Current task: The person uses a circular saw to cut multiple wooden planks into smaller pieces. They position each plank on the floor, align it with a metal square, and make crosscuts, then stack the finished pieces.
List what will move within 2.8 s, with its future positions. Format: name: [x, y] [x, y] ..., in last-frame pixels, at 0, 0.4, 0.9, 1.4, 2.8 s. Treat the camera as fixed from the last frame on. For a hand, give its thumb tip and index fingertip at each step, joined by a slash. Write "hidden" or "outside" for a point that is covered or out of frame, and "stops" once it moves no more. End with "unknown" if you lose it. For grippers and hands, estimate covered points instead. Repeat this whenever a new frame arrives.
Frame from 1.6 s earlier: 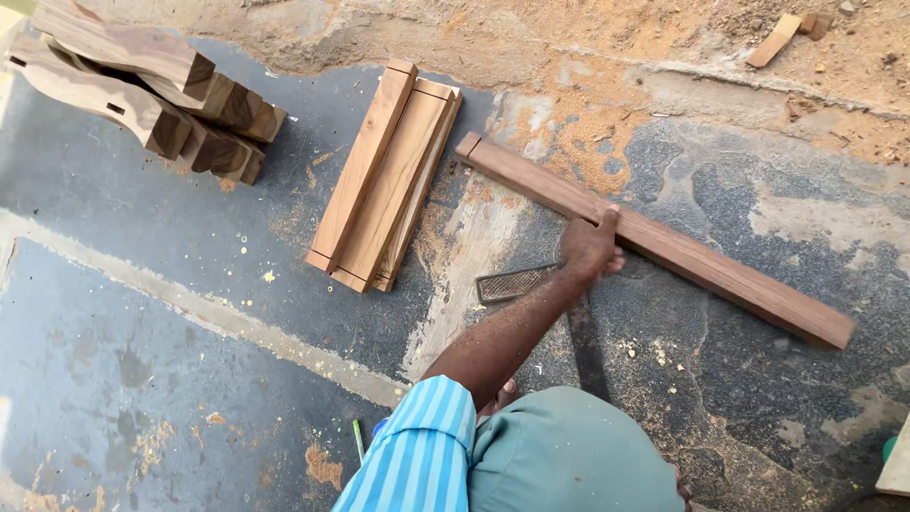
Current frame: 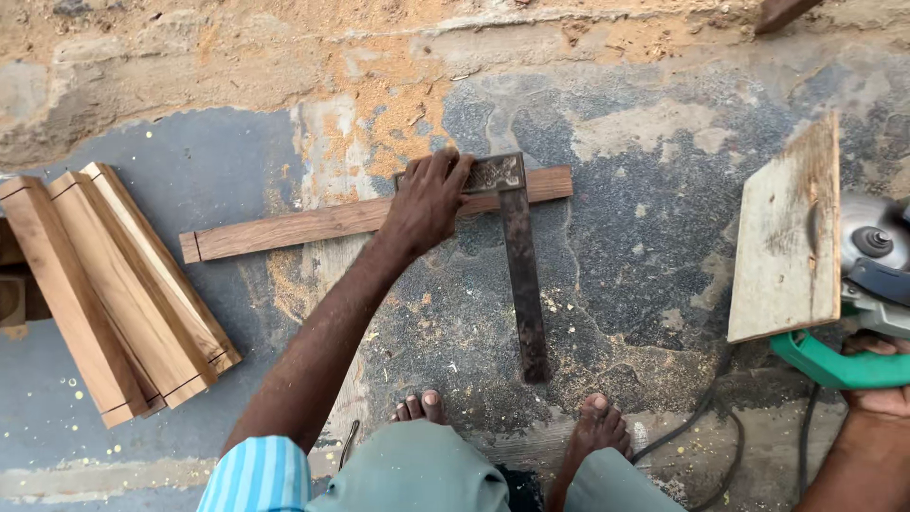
long brown wooden plank: [373, 216] [375, 221] [358, 225] [354, 219] [353, 215]
metal try square: [518, 230] [528, 232] [533, 230] [544, 218] [549, 214]
green circular saw: [846, 270] [820, 269] [642, 226] [633, 209] [629, 174]
left hand: [461, 203]/[469, 163] [503, 224]/[502, 169] [505, 220]/[507, 164] [515, 213]/[516, 154] [517, 208]/[521, 151]
right hand: [753, 346]/[746, 337] [890, 340]/[877, 325] [661, 273]/[688, 215] [660, 252]/[675, 197] [660, 209]/[676, 148]

